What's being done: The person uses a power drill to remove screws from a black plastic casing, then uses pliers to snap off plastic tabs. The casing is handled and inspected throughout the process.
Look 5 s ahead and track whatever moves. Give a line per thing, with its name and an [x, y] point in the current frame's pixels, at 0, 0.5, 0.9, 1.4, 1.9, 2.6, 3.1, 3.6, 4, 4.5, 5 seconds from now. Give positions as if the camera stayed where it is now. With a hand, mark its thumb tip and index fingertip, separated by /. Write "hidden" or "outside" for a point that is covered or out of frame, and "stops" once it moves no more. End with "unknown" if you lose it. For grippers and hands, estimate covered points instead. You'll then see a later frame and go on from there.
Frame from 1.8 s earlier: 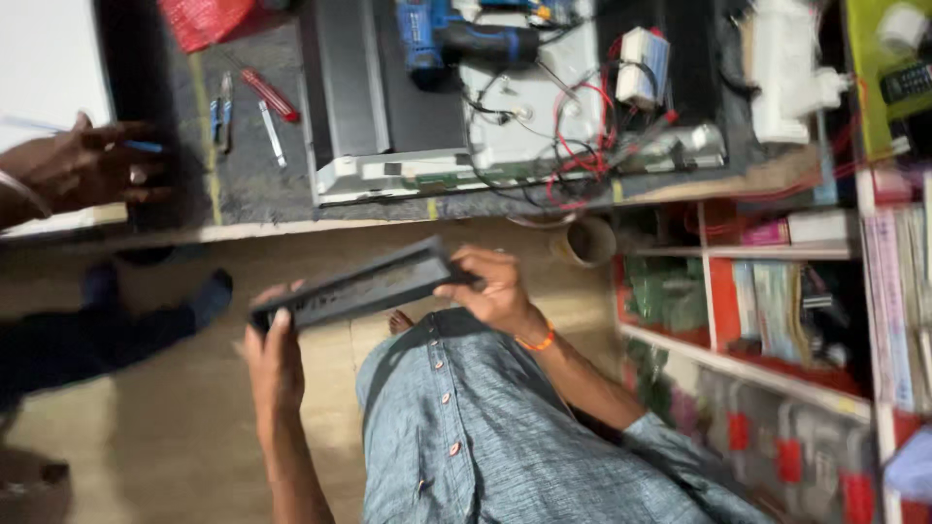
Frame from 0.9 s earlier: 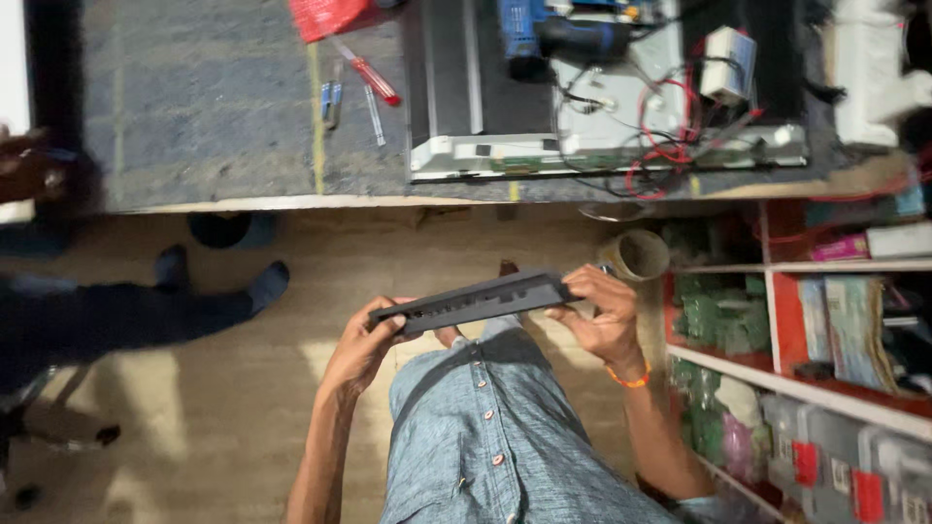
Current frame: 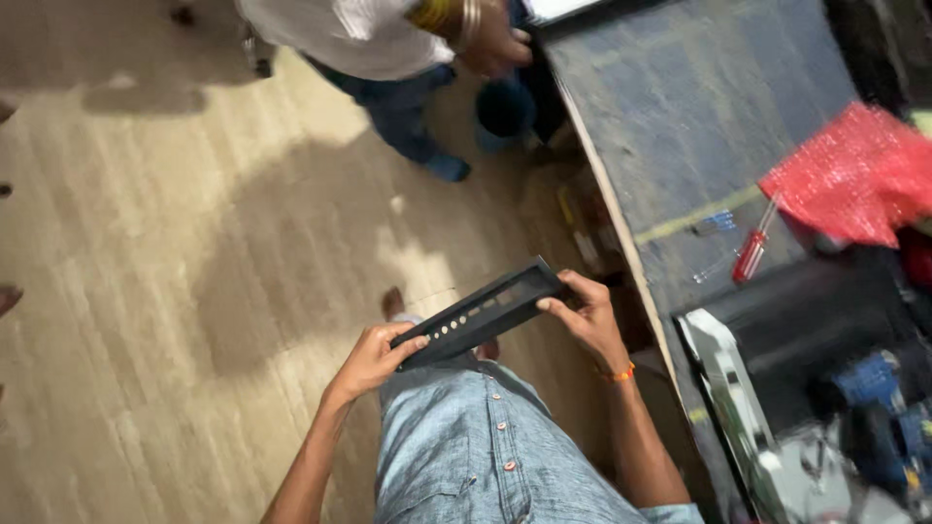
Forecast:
black plastic casing: [475, 316] [220, 202] [125, 26] outside outside outside outside outside outside outside outside
left hand: [423, 341]/[428, 342] [181, 251]/[195, 251] [97, 67]/[110, 83] outside outside outside outside outside outside outside outside
right hand: [542, 304]/[550, 291] [262, 161]/[263, 133] outside outside outside outside outside outside outside outside outside

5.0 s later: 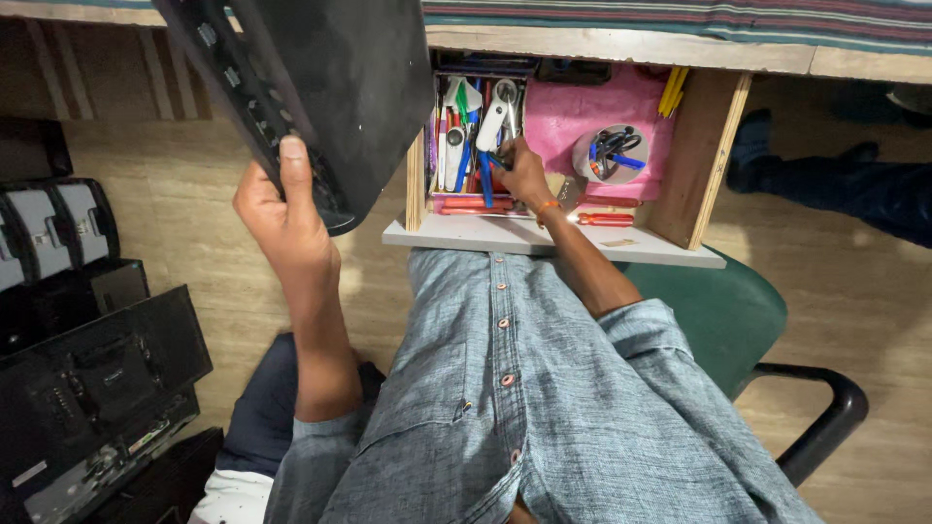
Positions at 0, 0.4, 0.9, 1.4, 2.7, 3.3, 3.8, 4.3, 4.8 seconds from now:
black plastic casing: [320, 80] [330, 78] [327, 68] [351, 53] outside outside outside outside outside
blue-handled cutting pliers: [491, 167] [490, 178] [489, 193] [505, 180] [633, 188] [622, 181] [650, 201] [677, 219] [701, 236]
wooden tool drawer: [561, 163] [561, 163] [561, 163] [561, 163] [561, 163] [561, 163] [562, 141] [580, 126] [790, 98]
left hand: [289, 142]/[308, 178] [295, 138]/[315, 174] [296, 130]/[315, 168] [326, 117]/[339, 148] [364, 57]/[366, 83] [329, 2]/[342, 44] [252, 40]/[275, 71] outside/[340, 21] [757, 24]/[705, 52]
right hand: [496, 168]/[505, 152] [476, 186]/[491, 161] [482, 182]/[481, 175] [497, 179]/[494, 169] [627, 178]/[626, 168] [611, 174]/[615, 166] [548, 225]/[557, 192] [561, 187]/[567, 163] [710, 230]/[691, 220]

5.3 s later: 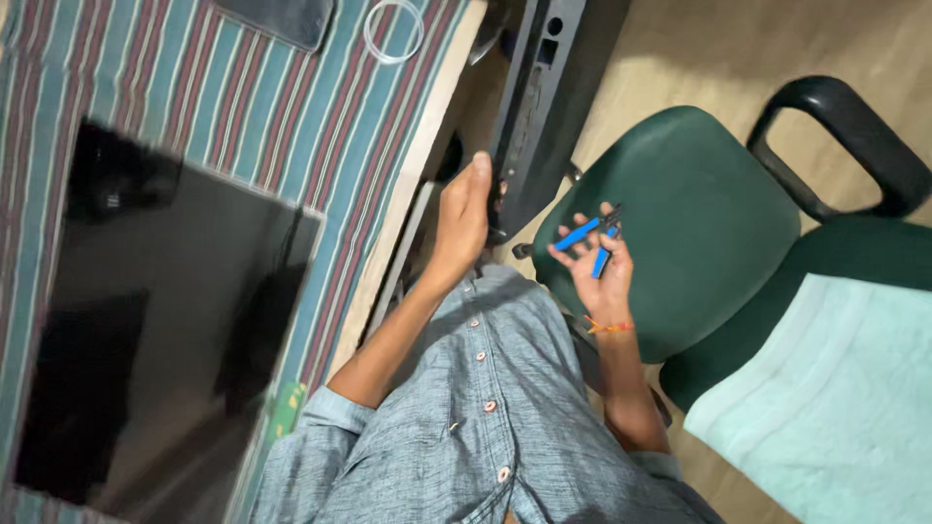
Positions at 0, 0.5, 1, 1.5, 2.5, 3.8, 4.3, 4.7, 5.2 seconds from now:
black plastic casing: [550, 95] [642, 48] outside outside outside outside outside outside outside
blue-handled cutting pliers: [596, 236] [633, 177] [866, 7] outside outside outside outside outside outside
left hand: [479, 160]/[497, 193] [602, 68]/[593, 106] outside outside outside outside outside outside outside
right hand: [606, 239]/[604, 208] [616, 185]/[639, 153] [838, 29]/outside outside outside outside outside outside outside

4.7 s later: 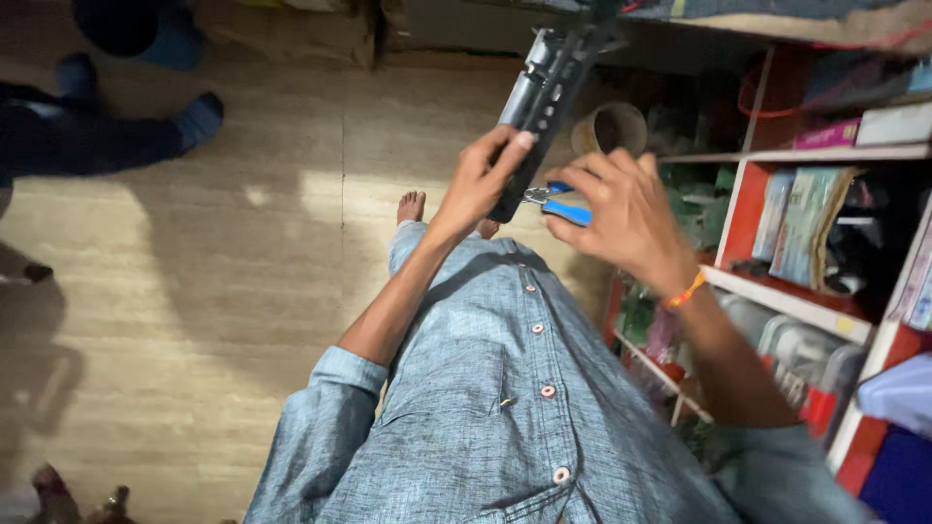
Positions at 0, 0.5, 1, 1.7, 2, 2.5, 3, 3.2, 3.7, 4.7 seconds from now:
black plastic casing: [550, 102] [490, 161] [484, 173] [451, 155] [449, 163] [462, 160] [479, 149] [466, 132] [454, 128] [454, 116]
blue-handled cutting pliers: [556, 202] [531, 200] [537, 130] [476, 213] [477, 214] [451, 203] [435, 202] [434, 198] [447, 200] [432, 169]
left hand: [526, 140]/[526, 157] [486, 206]/[471, 216] [437, 181]/[435, 197] [415, 170]/[411, 191] [417, 175]/[411, 194] [372, 158]/[395, 181] [354, 152]/[387, 177] [356, 150]/[386, 172] [356, 149]/[388, 174] [346, 122]/[379, 147]
right hand: [552, 224]/[556, 181] [518, 218]/[522, 179] [520, 154]/[533, 108] [473, 232]/[471, 194] [475, 234]/[471, 199] [438, 217]/[447, 185] [427, 214]/[437, 178] [429, 208]/[439, 174] [439, 219]/[438, 173] [426, 187]/[430, 146]

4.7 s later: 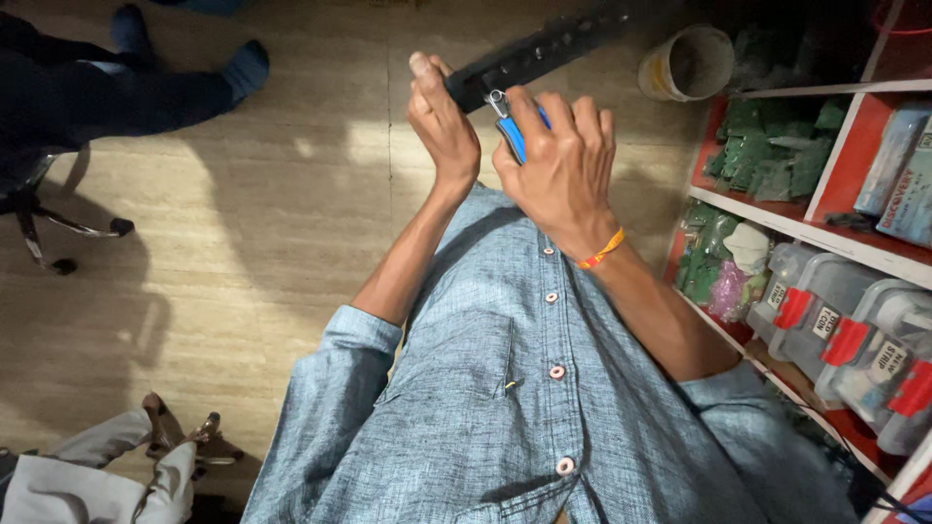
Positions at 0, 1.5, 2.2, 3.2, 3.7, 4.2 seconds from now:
black plastic casing: [536, 58] [542, 42] [526, 33] [580, 42] [585, 120] [579, 135]
blue-handled cutting pliers: [513, 124] [546, 112] [512, 97] [577, 182] [553, 93] [537, 102]
left hand: [416, 72]/[449, 99] [434, 87]/[466, 112] [419, 65]/[460, 93] [423, 58]/[455, 105] [435, 11]/[459, 83] [455, 2]/[473, 78]
right hand: [505, 144]/[512, 96] [542, 133]/[534, 91] [507, 125]/[510, 79] [593, 220]/[554, 142] [598, 126]/[546, 93] [565, 117]/[527, 91]

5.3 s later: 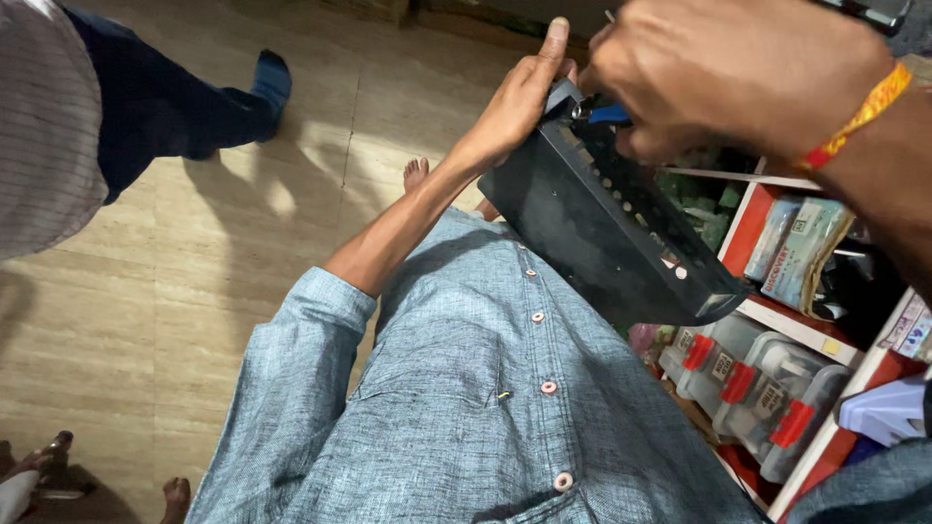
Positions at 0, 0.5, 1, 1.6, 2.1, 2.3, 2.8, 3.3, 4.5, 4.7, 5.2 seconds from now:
black plastic casing: [604, 218] [615, 239] [594, 176] [592, 164] [629, 191] [627, 203] [626, 163] [620, 128] [553, 62] [525, 86] [552, 128]
blue-handled cutting pliers: [600, 114] [601, 105] [591, 107] [589, 104] [596, 96] [602, 100] [614, 110] [609, 122] [718, 156] [738, 190] [786, 164]
left hand: [556, 33]/[551, 103] [578, 71]/[583, 88] outside/[530, 71] outside/[537, 61] [570, 24]/[564, 95] [580, 37]/[568, 92] [543, 34]/[538, 91] [527, 49]/[533, 91] [392, 59]/[423, 99] [382, 82]/[406, 118] [424, 126]/[433, 170]
right hand: [658, 138]/[663, 91] [651, 129]/[635, 86] [632, 111]/[604, 44] [624, 108]/[603, 53] [652, 67]/[624, 43] [640, 85]/[653, 74] [645, 149]/[655, 73] [625, 163]/[630, 92] [699, 163]/[702, 152] [754, 165]/[746, 154] [809, 141]/[820, 128]

